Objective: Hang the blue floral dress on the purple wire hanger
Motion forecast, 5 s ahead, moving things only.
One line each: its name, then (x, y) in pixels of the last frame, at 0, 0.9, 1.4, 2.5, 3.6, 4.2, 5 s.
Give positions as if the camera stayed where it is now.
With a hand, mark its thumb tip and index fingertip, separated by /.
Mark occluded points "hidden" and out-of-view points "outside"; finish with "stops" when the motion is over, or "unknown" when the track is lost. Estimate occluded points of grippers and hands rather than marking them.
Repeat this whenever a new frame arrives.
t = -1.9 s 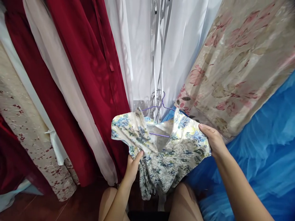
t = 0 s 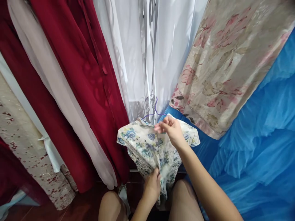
blue floral dress: (157, 152) (156, 152) (157, 151) (156, 152) (169, 169) (186, 182) (147, 157)
left hand: (159, 177)/(161, 172) (162, 186)/(163, 179) (164, 188)/(166, 184) (155, 125)/(158, 126) (161, 154)/(162, 156) (171, 182)/(164, 181) (113, 136)/(113, 134)
right hand: (159, 119)/(168, 122) (160, 137)/(158, 134) (161, 138)/(163, 140) (160, 132)/(161, 136) (158, 177)/(156, 163) (188, 164)/(194, 167) (173, 123)/(172, 122)

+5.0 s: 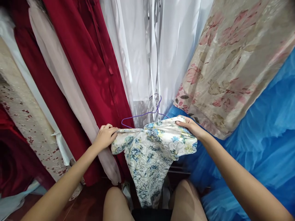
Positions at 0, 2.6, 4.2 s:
blue floral dress: (151, 155) (148, 153) (156, 150)
right hand: (177, 122)/(176, 121) (161, 162)/(162, 166) (154, 128)/(156, 136)

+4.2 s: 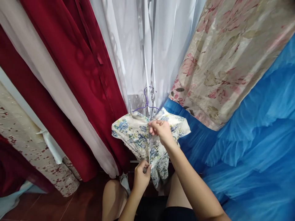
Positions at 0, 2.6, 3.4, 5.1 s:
blue floral dress: (151, 144) (178, 192) (157, 149) (157, 147)
right hand: (150, 122)/(151, 130) (173, 182)/(173, 184) (164, 113)/(165, 114) unknown

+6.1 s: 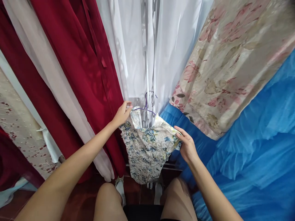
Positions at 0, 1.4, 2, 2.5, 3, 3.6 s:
blue floral dress: (148, 147) (157, 159) (149, 153) (147, 150) (147, 153) (151, 148)
purple wire hanger: (146, 114) (158, 116) (145, 120) (151, 120) stops
right hand: (176, 133)/(175, 127) (203, 134)/(202, 136) (188, 135)/(187, 133) (153, 160)/(152, 168) (154, 163)/(156, 172) (156, 135)/(157, 141)

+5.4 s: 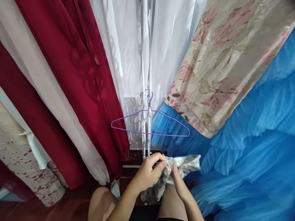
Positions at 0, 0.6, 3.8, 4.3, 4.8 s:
blue floral dress: (168, 174) (161, 189) hidden (133, 151) (135, 154)
right hand: (173, 163)/(164, 163) (169, 178)/(167, 176) (171, 174)/(162, 175) (141, 160)/(144, 167) (149, 165)/(153, 175)

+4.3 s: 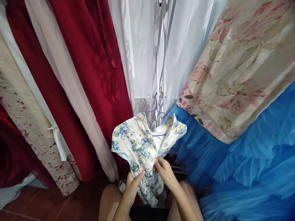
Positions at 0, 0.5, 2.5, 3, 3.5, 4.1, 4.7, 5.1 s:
blue floral dress: (145, 150) (147, 154) (161, 144) (166, 168) (183, 181) (158, 154) (155, 144) (157, 141)
purple wire hanger: (157, 120) (157, 120) (157, 120) (157, 120) (157, 120) (157, 120) (157, 116) (153, 111)
left hand: (143, 171)/(141, 165) (135, 166)/(130, 162) (128, 132)/(128, 133) (159, 148)/(161, 150) (169, 184)/(165, 186) (133, 141)/(130, 144) (130, 116)/(131, 112) (133, 109)/(134, 109)
right hand: (154, 160)/(156, 167) (161, 166)/(165, 176) (160, 147)/(163, 154) (165, 166)/(164, 163) (191, 153)/(193, 156) (177, 118)/(173, 116) (177, 121)/(170, 118) (172, 112)/(168, 111)

